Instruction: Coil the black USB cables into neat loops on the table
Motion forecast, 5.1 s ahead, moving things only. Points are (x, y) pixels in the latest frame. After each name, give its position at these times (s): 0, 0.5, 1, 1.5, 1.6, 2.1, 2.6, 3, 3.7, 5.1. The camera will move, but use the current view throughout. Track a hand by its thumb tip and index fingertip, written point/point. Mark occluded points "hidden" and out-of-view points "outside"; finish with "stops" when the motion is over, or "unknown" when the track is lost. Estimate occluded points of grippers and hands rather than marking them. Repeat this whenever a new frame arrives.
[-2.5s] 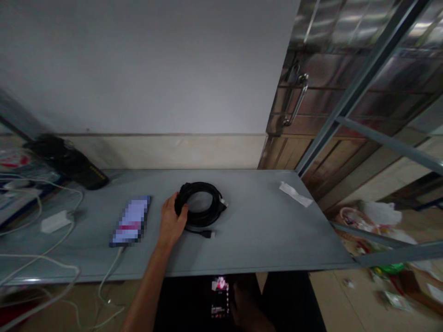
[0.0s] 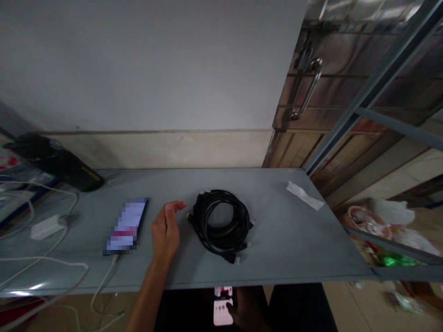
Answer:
black cable: (221, 219) (221, 219) (221, 219) (222, 217) (226, 217) (259, 214) (254, 205) (260, 194) (315, 121) (205, 186)
left hand: (169, 206)/(182, 205) (169, 207)/(182, 206) (169, 206)/(182, 206) (205, 216)/(196, 201) (207, 213)/(201, 200) (228, 212)/(230, 203) (191, 206)/(194, 203) (193, 208)/(195, 205) (194, 208)/(194, 204) (180, 180)/(187, 174)

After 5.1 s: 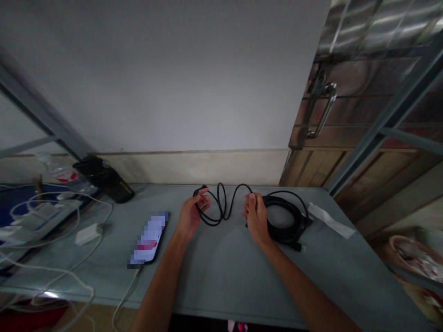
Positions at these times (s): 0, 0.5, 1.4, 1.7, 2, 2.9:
black cable: (223, 203) (223, 198) (235, 190) (234, 190) (215, 198) (224, 216)
left hand: (201, 196)/(207, 191) (191, 192)/(196, 196) (169, 197)/(179, 191) (180, 194)/(190, 189) (199, 194)/(207, 186) (214, 200)/(214, 204)
right hand: (252, 194)/(246, 200) (264, 188)/(254, 192) (308, 180)/(306, 182) (296, 176)/(290, 180) (232, 207)/(225, 205) (211, 236)/(215, 227)

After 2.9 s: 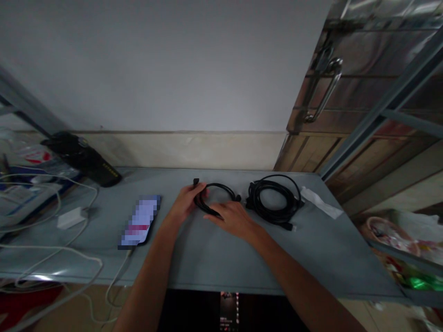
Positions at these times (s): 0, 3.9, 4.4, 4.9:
black cable: (217, 199) (206, 197) stops
black cable: (275, 199) (272, 181) (243, 234) (233, 249)
left hand: (207, 183)/(206, 188) (262, 190)/(257, 184) (225, 259)/(225, 258) (236, 273)/(241, 248)

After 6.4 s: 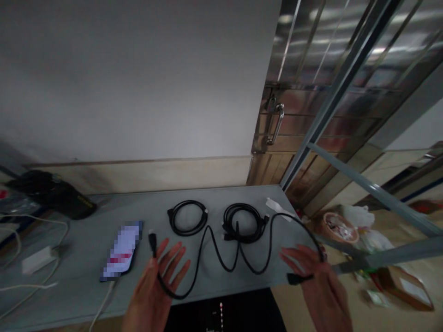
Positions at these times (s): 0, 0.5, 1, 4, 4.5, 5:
black cable: (234, 256) (200, 278) (168, 255) (182, 222) stops
black cable: (244, 222) (244, 222) (244, 222) (255, 215) (283, 208) (231, 248)
left hand: (155, 256)/(164, 244) (199, 274)/(212, 263) (183, 257)/(191, 244) unknown
right hand: (321, 268)/(300, 254) (226, 309)/(212, 290) (219, 309)/(212, 295) (256, 222)/(254, 225) (306, 222)/(290, 219) (258, 269)/(244, 267)

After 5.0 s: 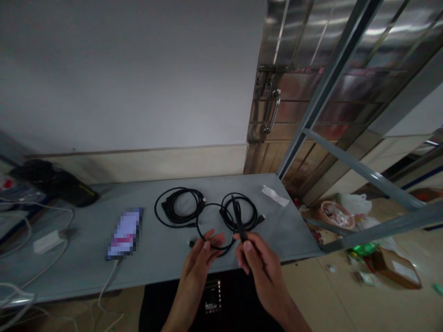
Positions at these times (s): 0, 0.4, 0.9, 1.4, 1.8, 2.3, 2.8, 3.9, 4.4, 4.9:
black cable: (223, 229) (224, 238) (222, 236) (221, 242) (228, 242) (236, 243) (231, 240) (204, 253) (183, 256) (174, 200)
left hand: (207, 242)/(214, 232) (208, 257)/(209, 249) (201, 251)/(191, 238) (208, 251)/(206, 241) (210, 247)/(212, 241) unknown
right hand: (244, 243)/(233, 243) (227, 275)/(218, 267) (226, 269)/(218, 274) (230, 278)/(226, 264) (249, 260)/(231, 255) (259, 258)/(242, 261) (278, 247)/(264, 246) (254, 269)/(240, 267) (174, 324)/(180, 294) (173, 229)/(178, 224)

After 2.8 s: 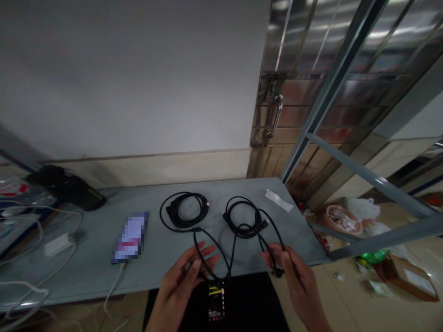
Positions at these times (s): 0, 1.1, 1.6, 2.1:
black cable: (236, 245) (210, 257) (190, 261) (181, 205)
left hand: (201, 261)/(203, 245) (167, 267)/(174, 257) (166, 256)/(178, 255) (166, 205)/(163, 206)
right hand: (283, 253)/(269, 252) (259, 276)/(245, 274) (179, 331)/(185, 299) (178, 233)/(183, 228)

